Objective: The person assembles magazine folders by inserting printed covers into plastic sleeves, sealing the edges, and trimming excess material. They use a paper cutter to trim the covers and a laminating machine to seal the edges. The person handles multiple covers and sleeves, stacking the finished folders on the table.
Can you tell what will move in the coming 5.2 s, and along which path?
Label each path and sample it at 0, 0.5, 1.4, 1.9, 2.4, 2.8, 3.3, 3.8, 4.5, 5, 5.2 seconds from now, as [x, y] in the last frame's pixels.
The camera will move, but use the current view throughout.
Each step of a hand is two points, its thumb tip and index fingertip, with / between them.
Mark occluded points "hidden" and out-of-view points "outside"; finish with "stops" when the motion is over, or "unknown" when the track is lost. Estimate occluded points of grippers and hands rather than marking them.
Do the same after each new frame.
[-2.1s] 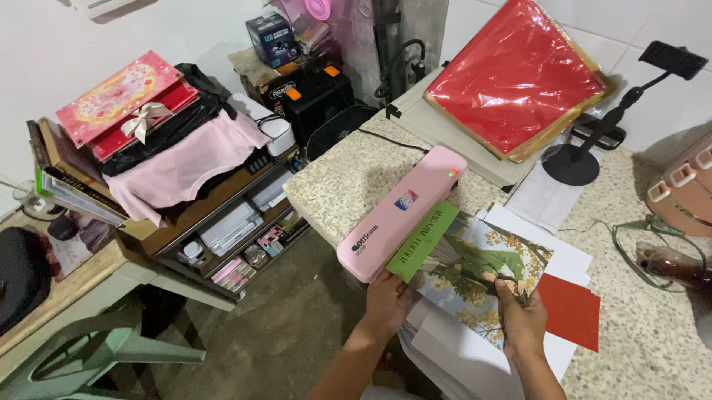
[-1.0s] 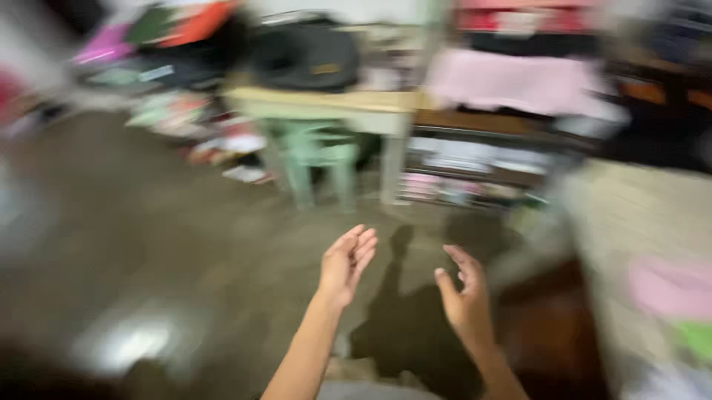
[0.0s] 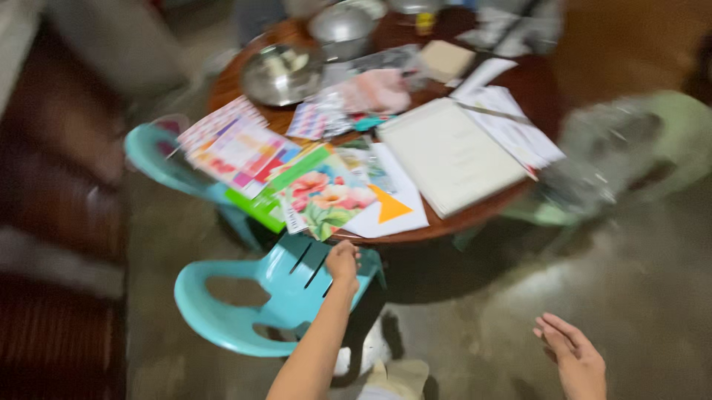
pink floral cover with green header: [323, 194] [322, 202] [455, 154] [483, 170] [482, 148] stops
butterfly-print plastic film pack: [365, 167] [365, 167] [365, 167] [362, 162] [359, 173] [351, 175] [355, 173] [352, 170] [350, 155] [357, 141] [359, 144]
left hand: [351, 244]/[351, 241] [327, 222]/[301, 225] [412, 148]/[405, 148] [390, 155]/[366, 146] [363, 162]/[355, 150] [375, 167]/[376, 152] [383, 163]/[370, 164] [370, 159]/[367, 159] [372, 145]/[365, 144] [364, 109]/[343, 94] [372, 116]/[356, 94]
right hand: [552, 329]/[547, 319] [451, 199]/[449, 193] [493, 132]/[491, 125] [506, 150]/[509, 138] [390, 166]/[387, 163] [386, 182]/[390, 170] [388, 171]/[389, 173] [382, 168]/[386, 168] [382, 147]/[385, 150] [381, 138]/[388, 140] [381, 133]/[386, 135]

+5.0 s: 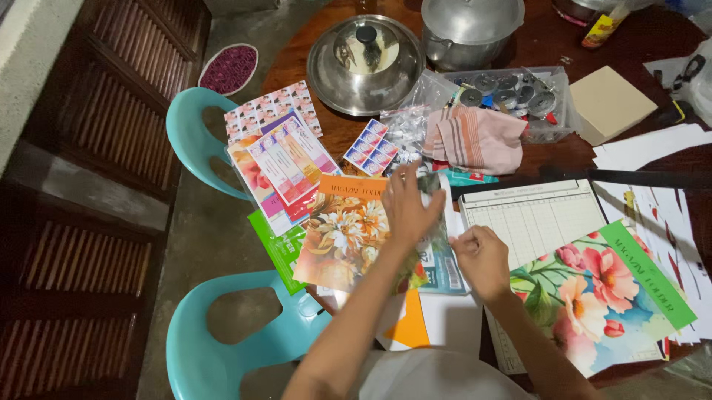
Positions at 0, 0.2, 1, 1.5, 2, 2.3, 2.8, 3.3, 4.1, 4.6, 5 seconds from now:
white laminating film sheet: [454, 222] [457, 215] [484, 221] [604, 189] [655, 358] [493, 266] [475, 258] [476, 255] [519, 294] [538, 326] [535, 328]
black paper cutter blade arm: [656, 178] [656, 178] [656, 178] [656, 178] [656, 178] [656, 178] outside outside stops
left hand: [442, 196]/[418, 163] [451, 202]/[438, 161] [449, 230]/[456, 203] [446, 263]/[440, 228] [500, 278]/[512, 211] [458, 220]/[461, 212] [521, 283]/[524, 249] [513, 286]/[524, 257] [530, 233]/[527, 230] [541, 238]/[541, 243] [539, 241]/[536, 246]
right hand: [452, 242]/[460, 247] [455, 234]/[461, 238] [502, 209]/[515, 211] [585, 204]/[597, 197] [648, 308]/[639, 296] outside outside [568, 212]/[590, 182] [559, 242]/[553, 226] [561, 250]/[549, 226] [556, 253]/[547, 225]

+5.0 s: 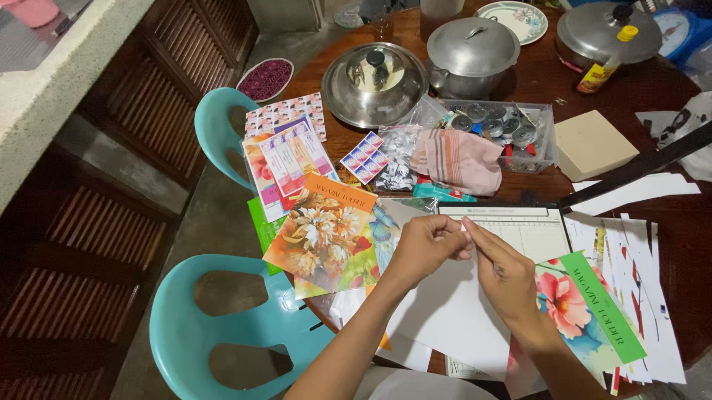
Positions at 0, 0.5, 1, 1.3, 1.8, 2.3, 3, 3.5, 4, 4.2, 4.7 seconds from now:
white laminating film sheet: [451, 309] [458, 311] [465, 314] [461, 313] [462, 310] [447, 282] [467, 269] [452, 288] [449, 295] [454, 302] [451, 296]
left hand: [466, 235]/[466, 240] [476, 245]/[481, 242] [472, 246]/[473, 249] [469, 245]/[473, 245] [466, 239]/[472, 241] [494, 233]/[495, 232] [521, 292]/[526, 299] [498, 288]/[494, 283] [491, 296]/[487, 284] [482, 273]/[481, 274] [472, 274]/[472, 263]
right hand: [478, 247]/[468, 218] [491, 249]/[485, 221] [491, 256]/[480, 228] [490, 256]/[477, 227] [486, 249]/[476, 222] [510, 244]/[499, 227] [539, 293]/[534, 284] [515, 282]/[512, 272] [497, 270]/[500, 260] [497, 268]/[497, 274] [491, 262]/[488, 260]

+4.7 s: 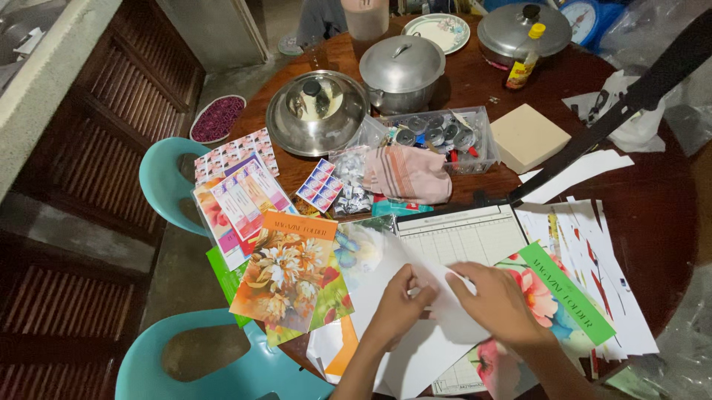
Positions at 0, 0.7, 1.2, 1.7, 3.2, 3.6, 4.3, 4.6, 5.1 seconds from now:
white laminating film sheet: [417, 317] [422, 323] [425, 319] [429, 317] [458, 335] [456, 333] [466, 332] [468, 333] [447, 315]
left hand: [433, 290]/[432, 278] [446, 303]/[448, 273] [443, 298]/[450, 285] [440, 293]/[448, 273] [456, 272]/[454, 272] [446, 276]/[463, 241] [404, 270]/[395, 266] [401, 268]/[387, 263] [404, 242]/[403, 240]
right hand: [448, 275]/[446, 272] [422, 251]/[427, 253] [430, 257]/[431, 255] [445, 283]/[432, 268] [479, 293]/[478, 254] [475, 289]/[479, 280] [532, 306]/[539, 294] [538, 309]/[565, 303] [546, 302]/[573, 301]

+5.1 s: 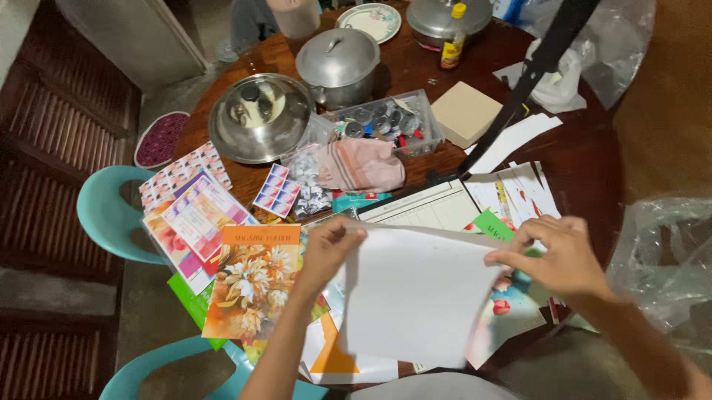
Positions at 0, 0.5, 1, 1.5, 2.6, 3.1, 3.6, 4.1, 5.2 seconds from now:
pink floral cover with green header: [501, 291] [450, 268] [471, 244] stops
white laminating film sheet: [414, 294] [370, 274] [423, 291] [421, 283] [425, 281] stops
left hand: [363, 233]/[363, 231] [327, 215]/[330, 213] [422, 223]/[418, 226] [423, 221]/[416, 224] stops
right hand: [500, 263]/[523, 258] [417, 304]/[419, 272] [502, 285]/[498, 282] [505, 280]/[519, 281] stops

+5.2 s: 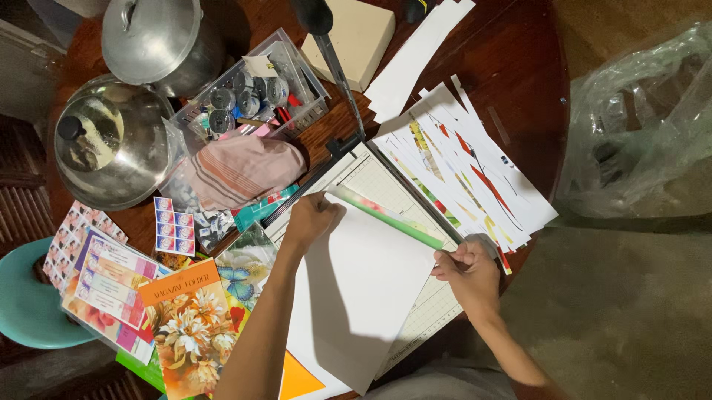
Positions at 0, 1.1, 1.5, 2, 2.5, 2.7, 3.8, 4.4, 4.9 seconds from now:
white laminating film sheet: [356, 289] [356, 291] [356, 290] [356, 290] [356, 292] [350, 295] [351, 307] stops
orange plastic scraper: [297, 379] [297, 379] [297, 379] [297, 379] [297, 379] [297, 379] outside outside [406, 295]
left hand: [337, 207]/[330, 215] [337, 207]/[330, 214] [339, 206]/[330, 215] [337, 204]/[325, 198] [333, 202]/[318, 193] [390, 226]/[382, 211] [300, 381]/[272, 374] [281, 378]/[268, 383] [421, 268]/[406, 261]
right hand: [438, 254]/[452, 256] [438, 254]/[452, 256] [438, 254]/[453, 254] [437, 254]/[451, 255] [437, 254]/[451, 252] [436, 254]/[450, 251] [421, 256]/[408, 247] [440, 279]/[423, 221] [443, 276]/[449, 212]

